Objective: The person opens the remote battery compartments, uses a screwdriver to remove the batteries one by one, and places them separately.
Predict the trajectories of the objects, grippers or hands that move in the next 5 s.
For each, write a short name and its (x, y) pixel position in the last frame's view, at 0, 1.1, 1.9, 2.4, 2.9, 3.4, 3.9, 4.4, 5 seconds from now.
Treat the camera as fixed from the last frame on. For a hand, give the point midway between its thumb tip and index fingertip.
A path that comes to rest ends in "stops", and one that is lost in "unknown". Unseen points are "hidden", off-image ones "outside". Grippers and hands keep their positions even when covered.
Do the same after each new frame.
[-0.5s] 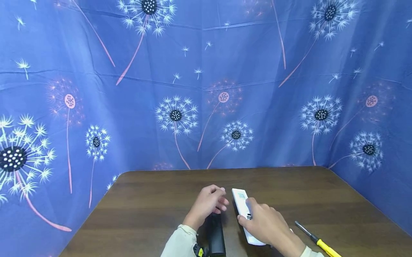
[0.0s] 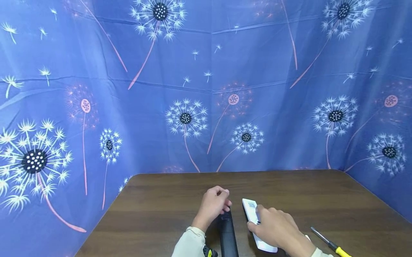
black remote control: (227, 233) (227, 233) (227, 233) (230, 232) (230, 231) (231, 227) (231, 214) (231, 208) (224, 207)
black battery cover: (229, 247) (229, 247) (229, 247) (231, 247) (231, 247) (233, 244) (233, 229) (235, 223) (227, 223)
left hand: (232, 194) (225, 194) (228, 208) (231, 215) (232, 215) (232, 209) (229, 198) (228, 191) (222, 184)
right hand: (257, 222) (261, 228) (256, 245) (246, 243) (242, 237) (239, 229) (236, 220) (235, 209) (227, 207)

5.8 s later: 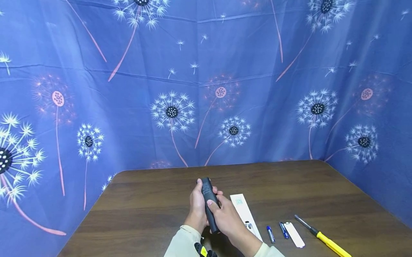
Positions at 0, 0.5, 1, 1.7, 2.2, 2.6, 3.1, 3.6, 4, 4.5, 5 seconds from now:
black remote control: (211, 205) (210, 206) (209, 206) (210, 205) (209, 205) (209, 205) (208, 201) (204, 202) (205, 198) (204, 197) (198, 196)
black battery cover: (213, 221) (211, 222) (210, 222) (212, 221) (211, 221) (212, 221) (214, 210) (209, 214) (211, 210) (212, 209) (216, 217)
left hand: (210, 184) (208, 184) (206, 182) (207, 182) (206, 183) (204, 181) (198, 183) (195, 184) (199, 180) (197, 179) (189, 181)
right hand: (212, 202) (210, 204) (209, 205) (208, 203) (207, 204) (206, 206) (211, 205) (210, 218) (212, 210) (212, 208) (216, 217)

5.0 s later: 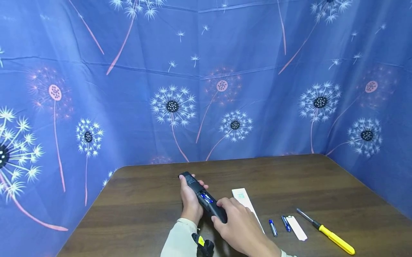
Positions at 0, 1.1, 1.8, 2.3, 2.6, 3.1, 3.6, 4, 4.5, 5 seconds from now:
black battery cover: (218, 213) (226, 245) (227, 249) (227, 250) (226, 249) (229, 248) (234, 248) stops
right hand: (219, 213) (230, 252) outside outside outside (235, 252) (258, 232) (287, 227) (303, 219) (313, 223)

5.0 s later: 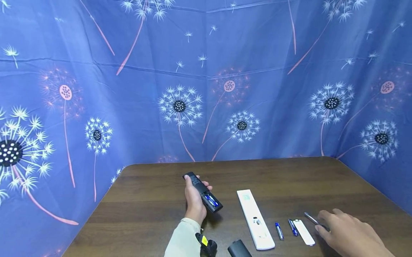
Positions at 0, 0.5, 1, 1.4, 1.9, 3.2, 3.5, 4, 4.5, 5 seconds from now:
yellow-handled screwdriver: (325, 231) (333, 233) (330, 233) (321, 234) (322, 235) (322, 229) (320, 229) (319, 228) (309, 225) (306, 226)
right hand: (322, 228) (326, 234) (328, 235) (331, 235) (328, 235) (327, 225) (323, 224) (319, 223) (311, 219) (305, 220)

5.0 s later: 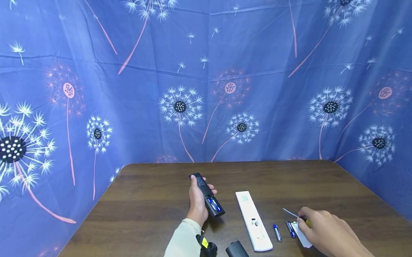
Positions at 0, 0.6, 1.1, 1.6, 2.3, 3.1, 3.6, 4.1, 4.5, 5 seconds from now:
yellow-handled screwdriver: (310, 223) (292, 221) (283, 219) (275, 217) (265, 218) (260, 220) (254, 220) (254, 220) (252, 221) (249, 221)
left hand: (202, 178) (203, 178) (203, 179) (203, 178) (204, 178) (206, 176) (207, 178) (211, 177) stops
right hand: (303, 221) (287, 221) (279, 220) (270, 218) (260, 218) (254, 221) (246, 220) (243, 220) (243, 221) (238, 221)

